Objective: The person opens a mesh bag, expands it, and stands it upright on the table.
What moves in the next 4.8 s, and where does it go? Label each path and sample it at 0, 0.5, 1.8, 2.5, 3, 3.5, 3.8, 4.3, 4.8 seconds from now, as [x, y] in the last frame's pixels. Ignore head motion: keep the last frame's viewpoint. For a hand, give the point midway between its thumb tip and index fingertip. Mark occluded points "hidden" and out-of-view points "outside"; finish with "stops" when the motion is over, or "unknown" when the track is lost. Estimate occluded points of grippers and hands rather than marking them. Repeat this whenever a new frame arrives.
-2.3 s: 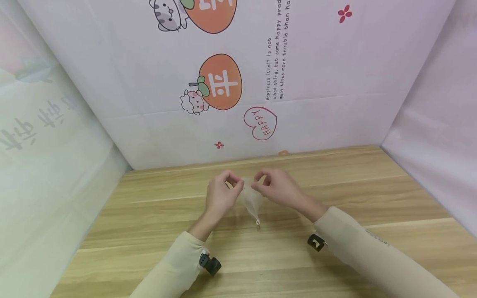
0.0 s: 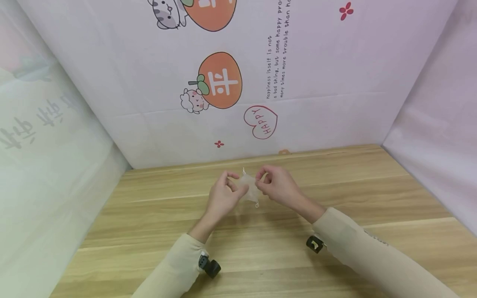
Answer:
small white mesh drawstring bag: [250, 188] [250, 189] [244, 189] [250, 194] [251, 189] [250, 190] [248, 193] [243, 182] [243, 174]
left hand: [248, 182] [245, 180] [241, 180] [246, 182] [245, 187] [248, 181] [243, 180] [235, 173] [231, 169]
right hand: [262, 182] [258, 181] [255, 204] [257, 184] [260, 180] [257, 181] [252, 181] [265, 175] [269, 179]

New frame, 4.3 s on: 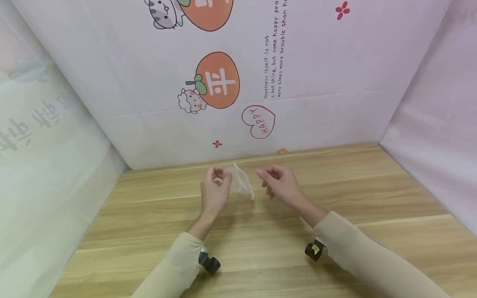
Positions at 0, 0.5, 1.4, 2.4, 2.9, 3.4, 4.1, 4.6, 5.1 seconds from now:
small white mesh drawstring bag: [241, 181] [241, 174] [240, 175] [253, 187] [252, 189] [250, 190] [250, 187] [253, 191] [255, 194]
left hand: [233, 173] [229, 168] [232, 173] [245, 190] [244, 177] [242, 176] [244, 175] [249, 183] [251, 189]
right hand: [263, 175] [267, 178] [261, 177] [269, 170] [268, 172] [266, 173] [265, 174] [271, 181] [273, 186]

